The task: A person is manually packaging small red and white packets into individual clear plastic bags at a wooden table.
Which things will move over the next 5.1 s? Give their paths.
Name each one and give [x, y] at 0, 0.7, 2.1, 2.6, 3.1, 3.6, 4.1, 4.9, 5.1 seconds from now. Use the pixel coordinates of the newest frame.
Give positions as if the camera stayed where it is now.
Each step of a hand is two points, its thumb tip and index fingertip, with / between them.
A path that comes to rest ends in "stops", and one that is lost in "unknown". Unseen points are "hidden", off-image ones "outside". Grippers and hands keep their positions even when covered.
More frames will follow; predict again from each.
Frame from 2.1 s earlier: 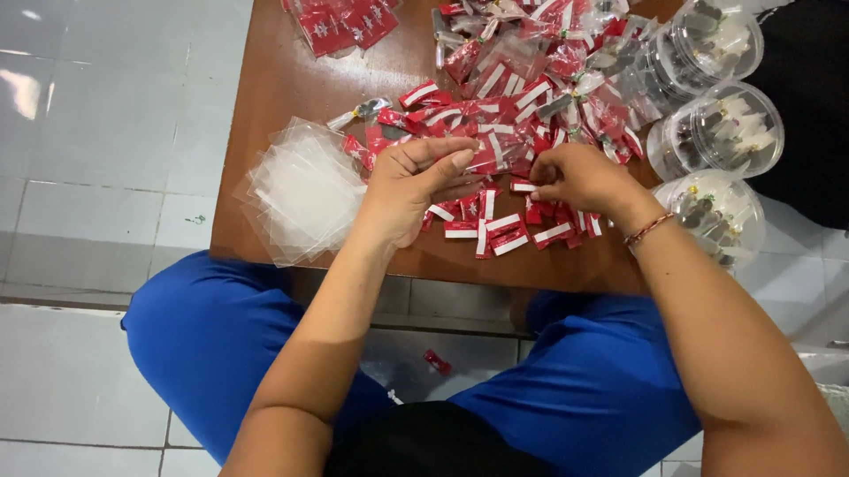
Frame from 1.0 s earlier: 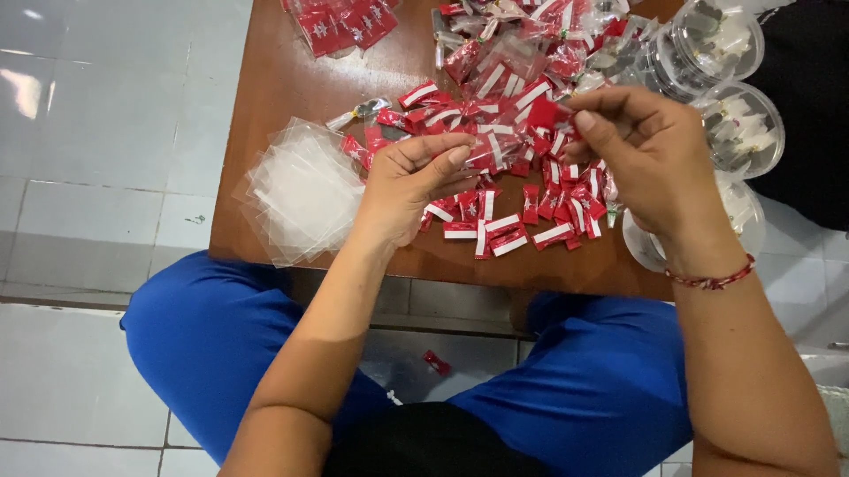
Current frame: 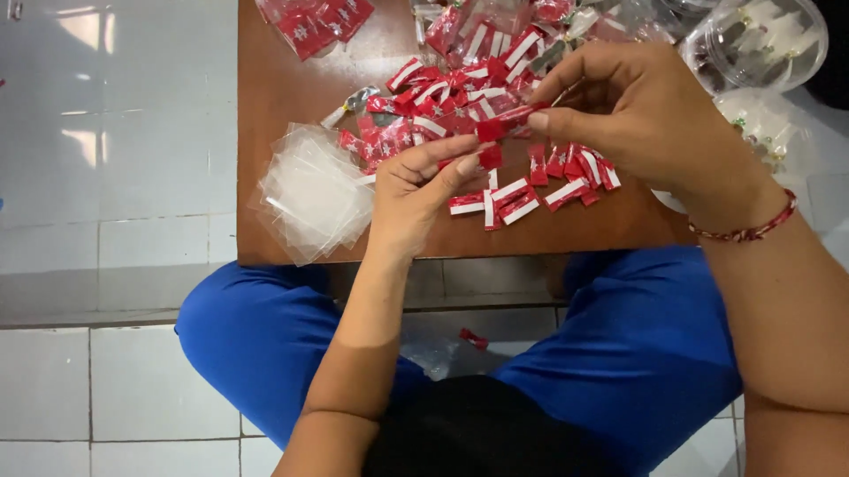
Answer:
clear plastic bag with red packets: [496, 136] [502, 155] [502, 164] [474, 148] [474, 145] [476, 139] [470, 129] [488, 146] [489, 149]
red and white packet: [505, 123] [485, 152] [481, 165] [447, 146] [448, 148] [446, 148] [441, 139] [460, 157] [461, 160]
red and white packet: hidden hidden hidden hidden hidden hidden [546, 61] [499, 115] [494, 121]
left hand: [471, 165]/[475, 139] [487, 177]/[494, 153] [491, 180]/[497, 153] [460, 158]/[461, 135] [460, 158]/[456, 132] [457, 158]/[457, 134] [451, 150]/[454, 127] [475, 166]/[472, 138] [477, 171]/[472, 138]
right hand: [527, 123]/[528, 109] [516, 146]/[520, 97] [516, 184]/[507, 160] [541, 139]/[537, 135] [538, 153]/[538, 150] [531, 157]/[533, 146] [575, 49]/[574, 39] [518, 116]/[526, 101] [517, 124]/[522, 107]

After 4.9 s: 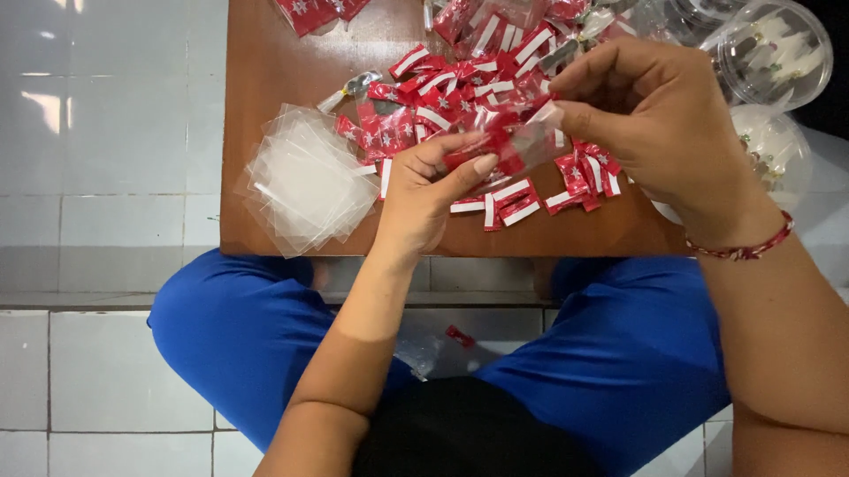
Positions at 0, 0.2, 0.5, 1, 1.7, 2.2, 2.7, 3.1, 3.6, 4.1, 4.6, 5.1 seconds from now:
clear plastic bag with red packets: [504, 143] [505, 146] [501, 146] [516, 153] [517, 162] [525, 165] [527, 175] [528, 178] [529, 185] [530, 191] [526, 183] [505, 148]
red and white packet: [520, 111] [516, 117] [512, 123] [510, 132] [501, 140] [505, 146] [511, 155] [506, 164] [505, 172] [513, 164] [500, 173] [482, 145]
left hand: [487, 163]/[485, 133] [489, 168]/[484, 132] [478, 154]/[490, 132] [485, 159]/[494, 149] [492, 168]/[503, 146] [496, 170]/[502, 138] [507, 178]/[508, 151] [513, 187]/[517, 155] [514, 191]/[520, 167] [510, 180]/[521, 174] [518, 193]/[522, 168] [493, 164]/[493, 143]
right hand: [541, 114]/[550, 99] [540, 122]/[546, 105] [546, 130]/[543, 121] [533, 123]/[544, 105] [528, 137]/[522, 128] [526, 147]/[524, 131] [514, 158]/[510, 157] [510, 167]/[515, 157] [521, 167]/[521, 163] [530, 167]/[517, 162] [518, 167]/[524, 171] [544, 124]/[541, 98]

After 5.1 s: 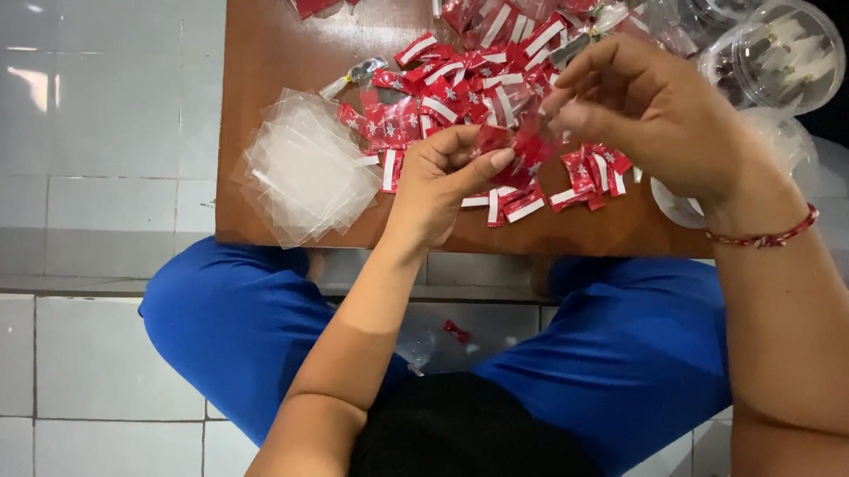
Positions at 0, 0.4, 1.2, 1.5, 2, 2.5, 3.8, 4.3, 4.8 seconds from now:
clear plastic bag with red packets: [517, 142] [513, 148] [519, 168] [514, 169] [507, 153] [330, 16] hidden hidden [312, 19]
clear plastic bag: hidden hidden hidden hidden hidden hidden [299, 147] [286, 116] [377, 106]
left hand: [504, 158]/[505, 137] [501, 155]/[508, 133] [513, 163]/[518, 137] [505, 156]/[508, 146] [479, 140]/[484, 129] [302, 2]/[275, 28] [285, 150]/[265, 126] [249, 101]/[252, 122] [347, 102]/[375, 60]
right hand: [560, 118]/[559, 90] [538, 166]/[533, 142] [539, 153]/[528, 122] [536, 160]/[531, 98] [549, 135]/[542, 135] [556, 150]/[547, 124] [554, 159]/[545, 126] [551, 159]/[541, 123] [523, 148]/[516, 77]

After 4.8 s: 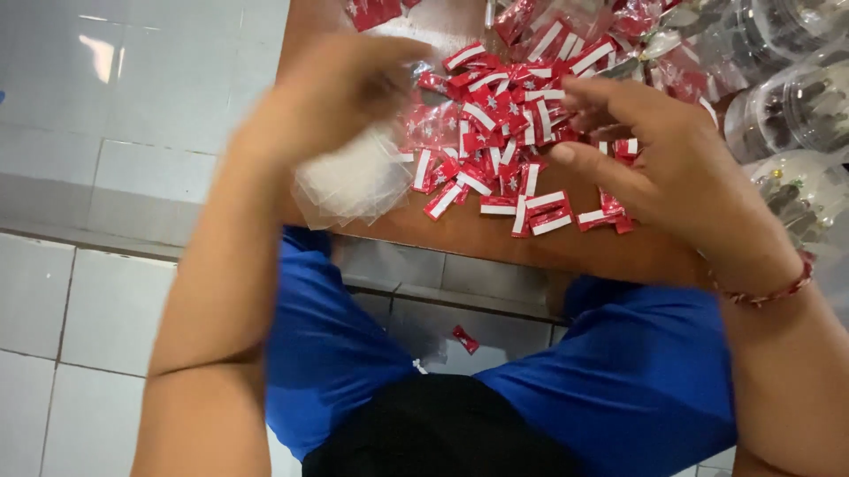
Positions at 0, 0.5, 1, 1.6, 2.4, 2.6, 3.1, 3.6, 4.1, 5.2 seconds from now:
clear plastic bag: [422, 106] [548, 142] [536, 147] [532, 158] [536, 143] [529, 135] [533, 132] [535, 129] [540, 153] [573, 158]
red and white packet: hidden hidden hidden hidden hidden hidden [602, 164] [579, 116] [552, 148] [563, 168]
left hand: [395, 99]/[427, 62] [538, 162]/[547, 128] [526, 159]/[532, 156] [536, 178]/[535, 141] [538, 156]/[537, 112] [532, 157]/[520, 104] [539, 160]/[520, 99] [546, 159]/[518, 96] [550, 160]/[542, 112] [539, 177]/[554, 170]
right hand: [560, 161]/[562, 92] [562, 158]/[555, 164] [543, 156]/[555, 127] [545, 163]/[540, 165] [590, 110]/[551, 147] [618, 144]/[618, 145] [602, 176]/[607, 174] [603, 110]/[623, 105] [566, 142]/[571, 140] [578, 173]/[568, 142]

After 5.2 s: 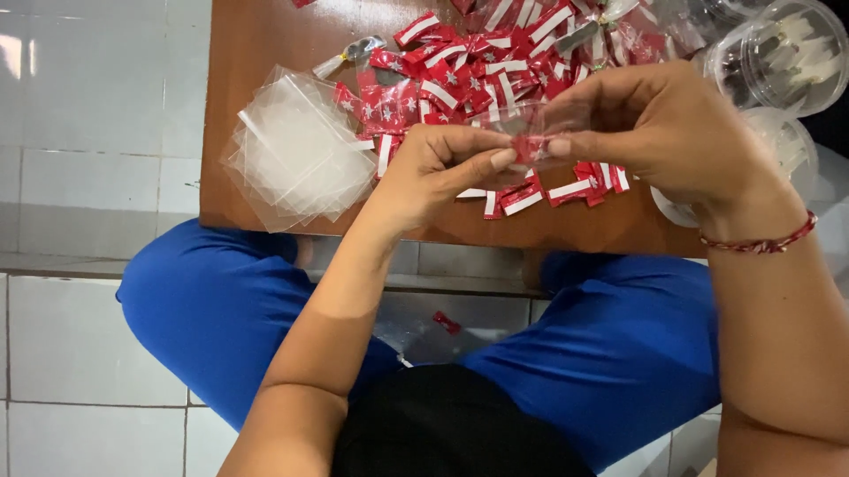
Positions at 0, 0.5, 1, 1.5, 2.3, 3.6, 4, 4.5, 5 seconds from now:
clear plastic bag: [541, 135] [529, 140] [546, 131] [550, 133] [557, 139] [513, 113] [512, 100] [499, 92] [514, 95]
red and white packet: [532, 147] [525, 158] [531, 146] [533, 158] hidden [495, 132] [501, 128] [490, 117] [505, 128]
red and white packet: hidden hidden hidden hidden hidden hidden [595, 52] [590, 54] [550, 84]
red and white packet: [521, 200] [521, 200] [521, 200] [521, 200] [521, 200] [534, 170] [540, 164] stops
left hand: [508, 158]/[523, 149] [489, 123]/[512, 131] [513, 159]/[526, 144] [516, 163]/[529, 145] [519, 167]/[532, 145] [476, 134]/[483, 107] [485, 130]/[493, 106] [473, 119]/[481, 94] [489, 131]/[499, 109]
right hand: [549, 151]/[535, 118] [547, 163]/[540, 142] [555, 158]/[548, 141] [544, 159]/[533, 160] [533, 162]/[536, 159] [541, 163]/[549, 154] [593, 69]/[619, 52] [620, 54]/[606, 29] [583, 83]/[583, 58]

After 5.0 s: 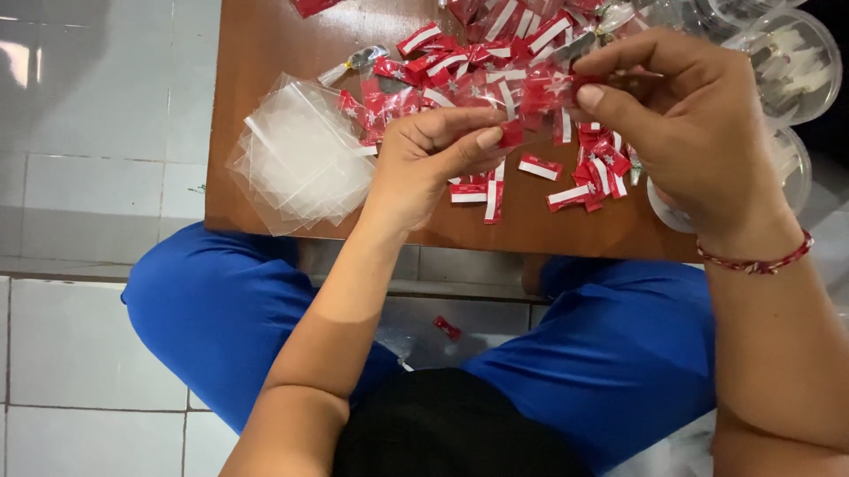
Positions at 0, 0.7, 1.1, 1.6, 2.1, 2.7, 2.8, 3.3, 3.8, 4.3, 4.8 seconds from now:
clear plastic bag: [515, 103] [543, 125] [551, 145] [551, 150] [530, 144] [465, 106] [456, 101] [469, 115] [496, 114] stops
red and white packet: [507, 135] [528, 159] [531, 172] [531, 178] [516, 172] [457, 130] [441, 128] [453, 136] [479, 142] stops
red and white packet: [549, 93] [535, 129] [511, 151] [506, 156] [495, 146] [431, 101] [414, 97] [430, 109] [456, 116] stops
red and white packet: [540, 167] [540, 167] [540, 167] [540, 167] [540, 167] [540, 167] [540, 167] [534, 148] [583, 94] [582, 77] [574, 74]
left hand: [491, 138]/[500, 117] [513, 165]/[529, 133] [522, 171]/[535, 143] [523, 171]/[534, 150] [511, 149]/[525, 141] [444, 105]/[459, 93] [429, 97]/[447, 84] [443, 105]/[458, 92] [464, 116]/[481, 100] stops
right hand: [582, 92]/[581, 68] [554, 133]/[551, 90] [542, 159]/[554, 143] [543, 164]/[538, 153] [550, 144]/[568, 78] [584, 84]/[586, 68] [572, 117]/[569, 117] [532, 163]/[560, 153] [579, 105]/[601, 94] [594, 85]/[602, 68] [597, 80]/[606, 61]

